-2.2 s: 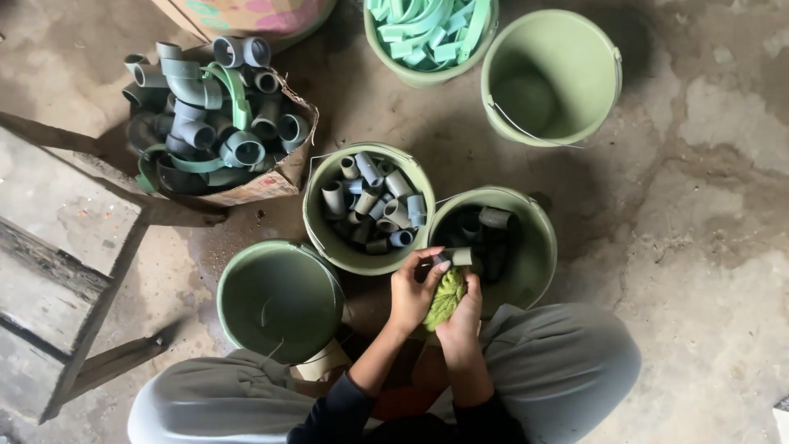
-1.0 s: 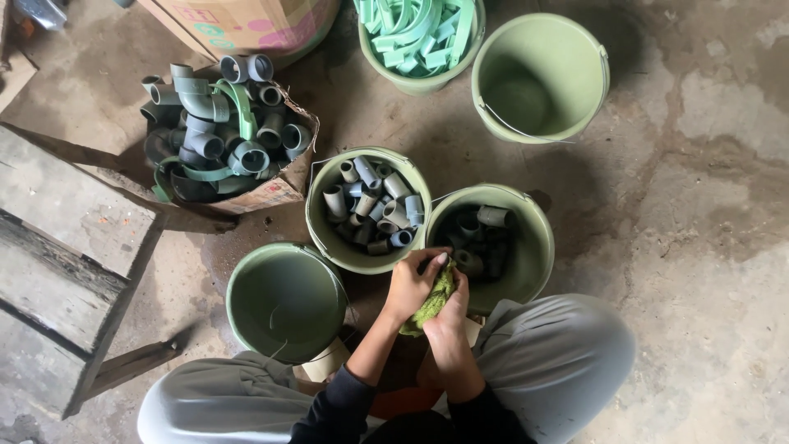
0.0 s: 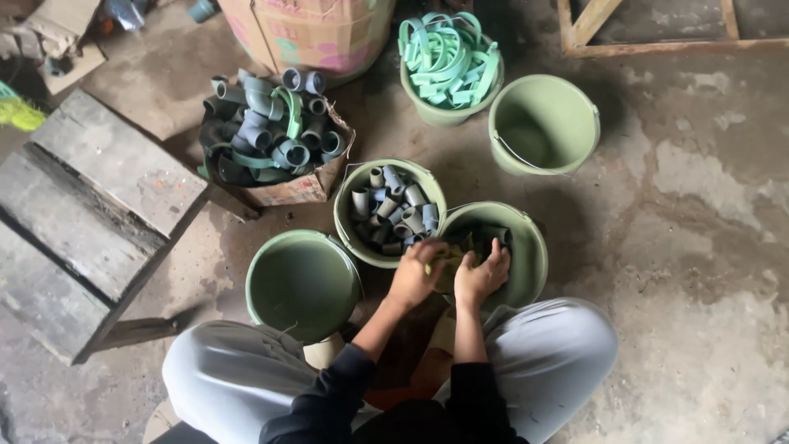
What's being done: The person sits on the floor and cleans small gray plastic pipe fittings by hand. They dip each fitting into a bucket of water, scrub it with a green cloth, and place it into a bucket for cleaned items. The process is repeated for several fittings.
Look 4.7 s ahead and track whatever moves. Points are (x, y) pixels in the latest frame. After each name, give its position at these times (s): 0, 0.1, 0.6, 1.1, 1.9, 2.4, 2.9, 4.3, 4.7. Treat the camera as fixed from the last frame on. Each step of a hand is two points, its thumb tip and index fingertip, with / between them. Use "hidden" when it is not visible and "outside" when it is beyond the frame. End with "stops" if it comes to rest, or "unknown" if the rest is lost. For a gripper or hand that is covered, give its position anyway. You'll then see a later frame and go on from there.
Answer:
gray pipe coupling: hidden hidden (404, 220) (298, 268) (297, 280) (277, 279) (275, 289) (295, 291) (285, 283)
left hand: (445, 261)/(446, 245) (416, 244)/(417, 234) (405, 218)/(404, 218) (275, 269)/(273, 263) (282, 277)/(293, 268) (277, 277)/(288, 267) (265, 283)/(271, 268) (271, 292)/(287, 290) (275, 278)/(290, 279)
right hand: (472, 253)/(498, 239) (463, 244)/(465, 229) (415, 235)/(414, 215) (298, 284)/(311, 256) (277, 279)/(285, 286) (277, 308)/(266, 289) (279, 299)/(275, 278) (311, 272)/(307, 284) (281, 299)/(293, 294)

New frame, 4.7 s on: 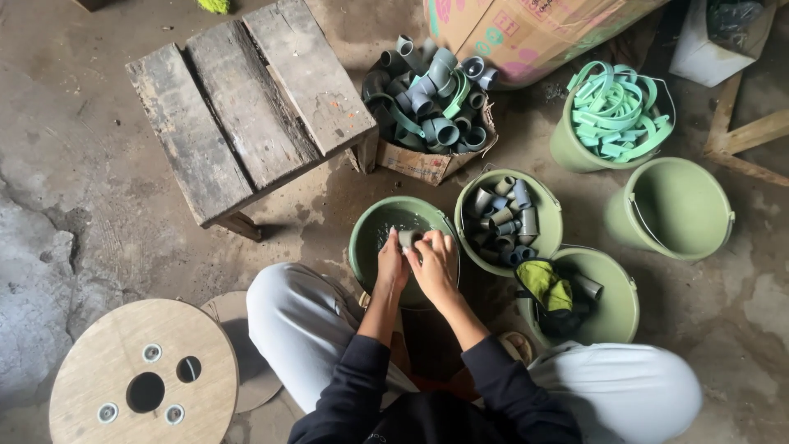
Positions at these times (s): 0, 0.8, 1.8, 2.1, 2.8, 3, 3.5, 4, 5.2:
gray pipe coupling: (408, 238) (409, 245) (404, 230) (409, 244) (401, 257) (407, 260) (400, 255) (404, 249) (409, 251)
left hand: (395, 230)/(406, 237) (394, 236)/(392, 241) (391, 240)/(381, 224) (396, 233)/(398, 234) (393, 245)/(385, 253) (404, 251)/(395, 250) (390, 250)/(384, 251) (387, 241)/(390, 248) (396, 246)/(393, 255)
right hand: (408, 250)/(417, 250) (408, 254)/(412, 256) (413, 238)/(416, 216) (403, 254)/(427, 220) (399, 263)/(413, 230) (414, 248)/(424, 251) (405, 251)/(419, 239) (401, 255)/(412, 237) (407, 257)/(413, 238)

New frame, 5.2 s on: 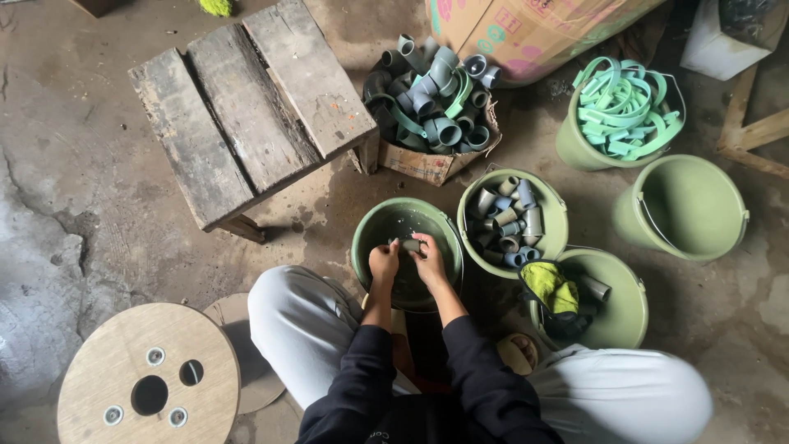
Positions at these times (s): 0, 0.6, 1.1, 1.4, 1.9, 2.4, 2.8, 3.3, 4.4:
gray pipe coupling: (409, 245) (408, 248) (407, 244) (392, 237) (404, 232) (399, 235) (399, 239) (407, 239) (407, 235)
left hand: (396, 240)/(394, 250) (400, 241)/(396, 249) (397, 236)/(392, 245) (405, 236)/(382, 222) (418, 238)/(395, 216) (387, 230)/(386, 225) (386, 231)/(388, 226) (387, 225)/(393, 220) (380, 218)/(398, 214)
right hand: (407, 251)/(413, 233) (413, 239)/(417, 236) (414, 252)/(416, 235) (420, 237)/(410, 239) (430, 231)/(434, 237) (412, 230)/(406, 241) (400, 250)/(400, 230) (413, 229)/(408, 219) (411, 247)/(410, 225)

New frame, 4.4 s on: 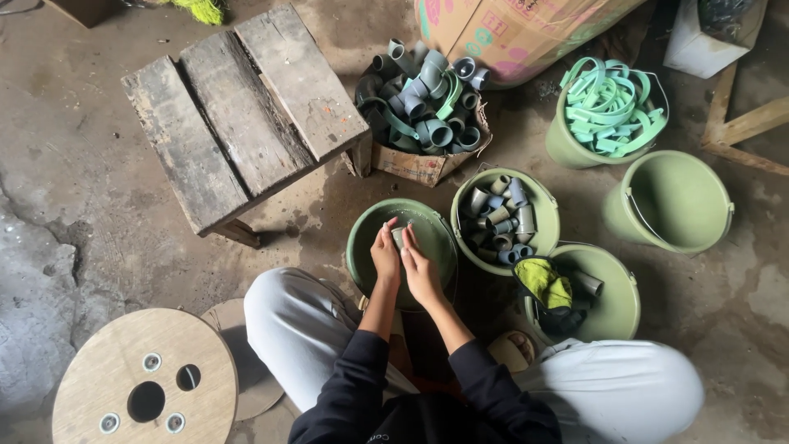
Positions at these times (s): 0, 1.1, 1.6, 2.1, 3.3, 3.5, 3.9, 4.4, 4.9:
green and black cloth: (545, 287) (545, 287) (545, 287) (545, 287) (581, 264) (613, 275) (628, 307) (560, 292) (597, 285)
gray pipe coupling: (399, 237) (394, 246) (414, 227) (420, 235) (537, 247) (535, 253) (536, 270) (508, 272) (508, 262)
left hand: (372, 221)/(390, 217) (380, 229)/(392, 232) (399, 223)/(403, 204) (418, 243)/(414, 210) (545, 263)/(528, 234) (541, 255)/(523, 222) (538, 255)/(542, 243) (508, 258)/(507, 238) (491, 258)/(490, 231)
right hand: (403, 249)/(401, 227) (413, 235)/(409, 242) (401, 237)/(422, 212) (423, 235)/(424, 223) (561, 275)/(569, 275) (600, 290)/(614, 284) (566, 291)/(564, 284) (531, 266)/(538, 254) (549, 263)/(550, 245)

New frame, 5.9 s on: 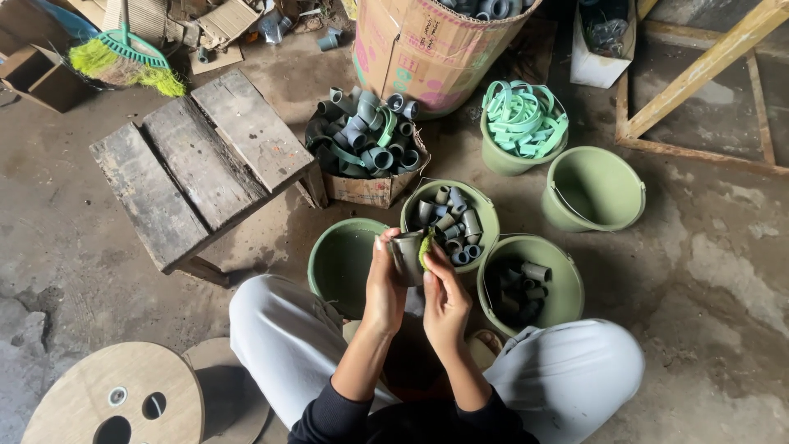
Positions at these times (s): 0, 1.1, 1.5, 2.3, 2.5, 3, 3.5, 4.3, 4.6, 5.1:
green and black cloth: (425, 250) (407, 257) (425, 254) (424, 256) (425, 263) (414, 260) (416, 266) (408, 263) (417, 269) (415, 257)
gray pipe coupling: (409, 258) (392, 263) (408, 264) (405, 276) (405, 270) (402, 260) (404, 257) (398, 267) (387, 255) (388, 241)
left hand: (376, 243)/(395, 233) (372, 241)/(398, 235) (381, 240)/(402, 237) (384, 245)/(418, 227) (372, 237)/(393, 223) (384, 241)/(420, 224) (376, 232)/(408, 219) (381, 234)/(415, 228) (351, 234)/(381, 213) (353, 235)/(374, 221)
right hand: (429, 271)/(423, 254) (411, 274)/(409, 258) (428, 267)/(427, 249) (427, 273)/(427, 253) (425, 283)/(430, 257) (419, 291)/(420, 270) (413, 290)/(415, 269) (414, 284)/(406, 268) (421, 271)/(420, 258) (416, 283)/(414, 262)

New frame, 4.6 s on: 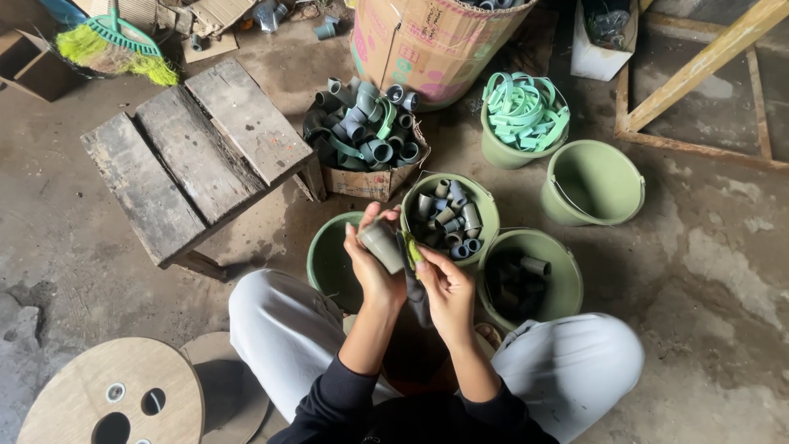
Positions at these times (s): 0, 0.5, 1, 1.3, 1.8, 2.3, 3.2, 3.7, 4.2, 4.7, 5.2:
green and black cloth: (414, 259) (413, 247) (425, 252) (427, 273) (448, 272) (431, 286) (434, 288) (409, 252) (412, 250) (426, 281) (444, 253)
gray pipe coupling: (383, 245) (384, 232) (394, 237) (397, 241) (414, 253) (430, 249) (443, 251) (434, 256) (434, 262) (413, 257) (411, 255)
left hand: (348, 225)/(378, 203) (349, 225)/(371, 211) (347, 229)/(368, 213) (350, 235)/(370, 217) (371, 247)/(389, 230) (394, 239)/(404, 236) (427, 246)/(424, 243) (393, 219)/(397, 221) (424, 263)/(417, 225) (400, 244)/(388, 220) (374, 225)/(388, 230)
right hand: (418, 262)/(417, 248) (413, 274)/(411, 252) (424, 262)/(419, 258) (419, 267)/(421, 258) (438, 265)/(484, 267) (442, 264)/(482, 260) (442, 255)/(451, 235) (420, 264)/(443, 247) (424, 268)/(439, 240) (442, 269)/(438, 276) (443, 260)/(441, 252)

